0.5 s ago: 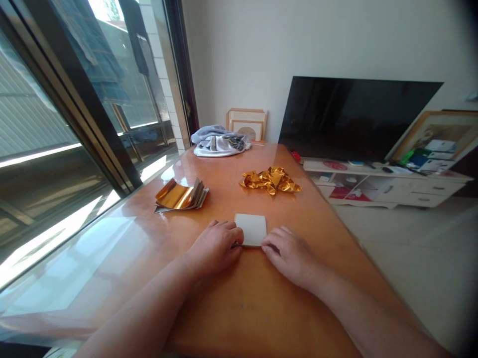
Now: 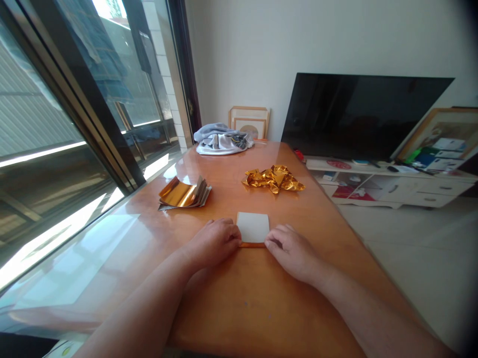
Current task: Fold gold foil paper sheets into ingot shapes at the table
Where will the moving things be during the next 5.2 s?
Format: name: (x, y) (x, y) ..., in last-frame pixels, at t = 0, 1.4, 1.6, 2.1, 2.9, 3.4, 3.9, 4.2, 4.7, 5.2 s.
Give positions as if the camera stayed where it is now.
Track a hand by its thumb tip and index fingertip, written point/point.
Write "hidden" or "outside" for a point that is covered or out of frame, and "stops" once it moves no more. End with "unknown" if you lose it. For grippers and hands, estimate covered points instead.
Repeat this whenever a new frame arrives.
left hand: (240, 242)/(239, 246) (242, 235)/(231, 240) (242, 235)/(231, 239) (239, 236)/(240, 232) (247, 251)/(252, 249) (258, 258)/(257, 250) (257, 260)/(258, 249) (258, 260)/(256, 251) (258, 262)/(259, 248) (258, 270)/(262, 250)
right hand: (271, 242)/(270, 249) (269, 238)/(273, 244) (269, 238)/(273, 244) (269, 239)/(273, 243) (268, 240)/(268, 244) (275, 251)/(268, 245) (268, 259)/(264, 247) (272, 253)/(270, 249) (269, 243)/(267, 244) (268, 241)/(269, 248)

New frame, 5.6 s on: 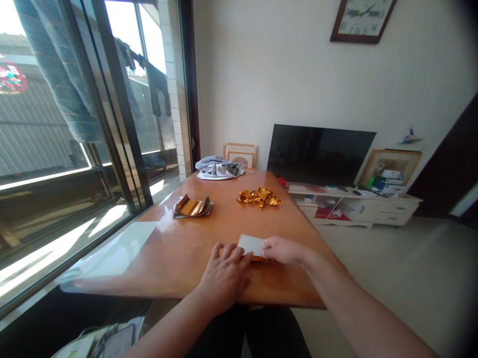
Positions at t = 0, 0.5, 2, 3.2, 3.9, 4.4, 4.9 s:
gold foil paper sheet with white back: (252, 248) (250, 247) (248, 246) (247, 247) (253, 253) (265, 270) (267, 320)
left hand: (252, 272)/(255, 257) (259, 278)/(255, 258) (254, 276)/(258, 259) (240, 259)/(240, 262) (243, 257)/(243, 261) (252, 273)/(253, 277) (261, 296)/(263, 291)
right hand: (266, 257)/(269, 259) (270, 255)/(264, 254) (260, 265)/(256, 260) (259, 260)/(256, 259) (267, 258)/(263, 255) (279, 275)/(273, 264) (290, 292)/(288, 300)

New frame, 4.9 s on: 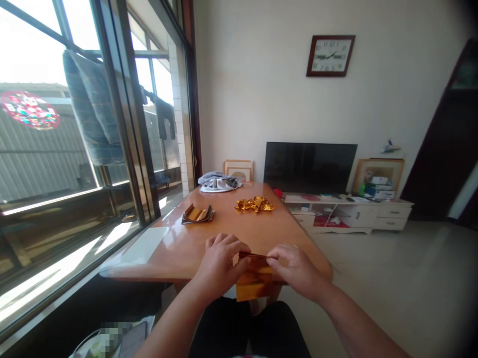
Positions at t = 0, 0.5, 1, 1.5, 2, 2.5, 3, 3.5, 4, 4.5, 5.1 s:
gold foil paper sheet with white back: (254, 276) (258, 280) (259, 283) (260, 286) (259, 300) (258, 303) (257, 302) (259, 299) (259, 299) (264, 297) (264, 294)
left hand: (249, 259)/(250, 257) (250, 259)/(253, 263) (249, 267)/(251, 274) (250, 275)/(249, 282) (248, 273)/(248, 282) (247, 272)/(248, 280) (248, 271)/(248, 280) (250, 270)/(250, 278) (250, 271)/(253, 275) (244, 273)/(246, 278) (242, 271)/(243, 275)
right hand: (271, 260)/(270, 266) (263, 262)/(262, 264) (263, 267)/(263, 270) (271, 275)/(271, 279) (272, 275)/(277, 281) (272, 274)/(276, 279) (274, 272)/(276, 277) (264, 272)/(264, 271) (264, 271)/(266, 277) (268, 271)/(272, 277) (270, 271)/(272, 276)

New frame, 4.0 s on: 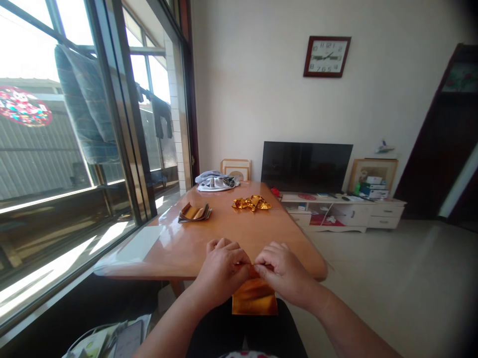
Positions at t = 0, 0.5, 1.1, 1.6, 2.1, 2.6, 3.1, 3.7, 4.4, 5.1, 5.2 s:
gold foil paper sheet with white back: (254, 294) (259, 293) (259, 290) (256, 287) (254, 271) (247, 257) (245, 244) (245, 251) (241, 249) (241, 241) (240, 240)
left hand: (246, 267)/(249, 272) (239, 270)/(241, 275) (237, 267)/(238, 272) (236, 260)/(235, 267) (234, 248)/(232, 252) unknown
right hand: (259, 268)/(261, 274) (263, 267)/(267, 274) (265, 267)/(267, 272) (269, 263)/(269, 269) (270, 256)/(274, 263) (258, 255)/(260, 263) (263, 248)/(261, 245) (255, 250)/(252, 234) (254, 250)/(251, 254) (251, 244)/(252, 249) (251, 244)/(251, 249)

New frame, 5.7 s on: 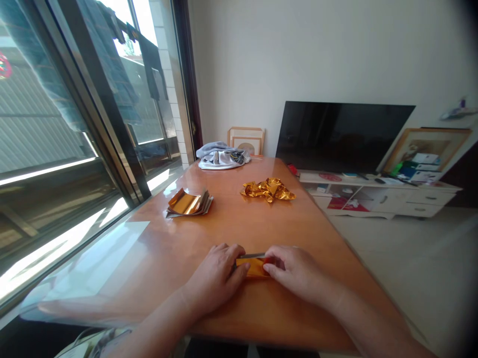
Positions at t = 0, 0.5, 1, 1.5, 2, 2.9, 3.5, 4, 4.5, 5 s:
left hand: (246, 264)/(247, 262) (246, 264)/(249, 271) (247, 266)/(249, 274) (250, 267)/(250, 273) (249, 268)/(248, 273) (246, 279)/(251, 273) (250, 281)/(251, 271) (249, 282)/(249, 275) (247, 281)/(251, 272) (252, 286)/(253, 274)
right hand: (269, 266)/(269, 269) (271, 265)/(268, 265) (269, 275)/(264, 271) (270, 273)/(264, 267) (269, 274)/(264, 265) (268, 273)/(263, 264) (269, 272)/(264, 263) (271, 271)/(267, 263) (271, 272)/(269, 266) (272, 277)/(269, 267)

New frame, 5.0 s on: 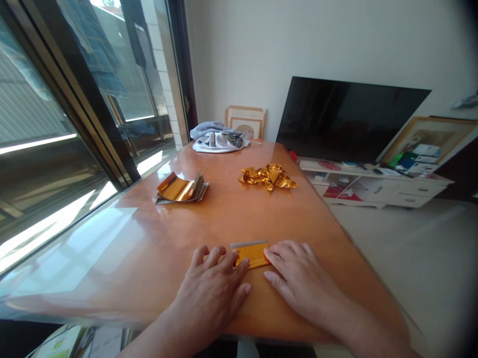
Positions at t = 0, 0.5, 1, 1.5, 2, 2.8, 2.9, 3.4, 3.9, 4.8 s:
left hand: (250, 283)/(250, 268) (252, 288)/(252, 273) (255, 292)/(253, 271) (253, 290)/(253, 272) (253, 290)/(252, 274) (227, 274)/(244, 270) (226, 275)/(244, 271) (226, 279)/(241, 274) (238, 268)/(238, 273) (239, 268)/(235, 269)
right hand: (271, 271)/(267, 260) (272, 278)/(267, 254) (268, 280)/(266, 253) (272, 288)/(268, 268) (281, 277)/(269, 261) (265, 285)/(250, 275) (263, 285)/(248, 274) (260, 292)/(240, 278) (259, 262)/(261, 269) (275, 260)/(289, 254)

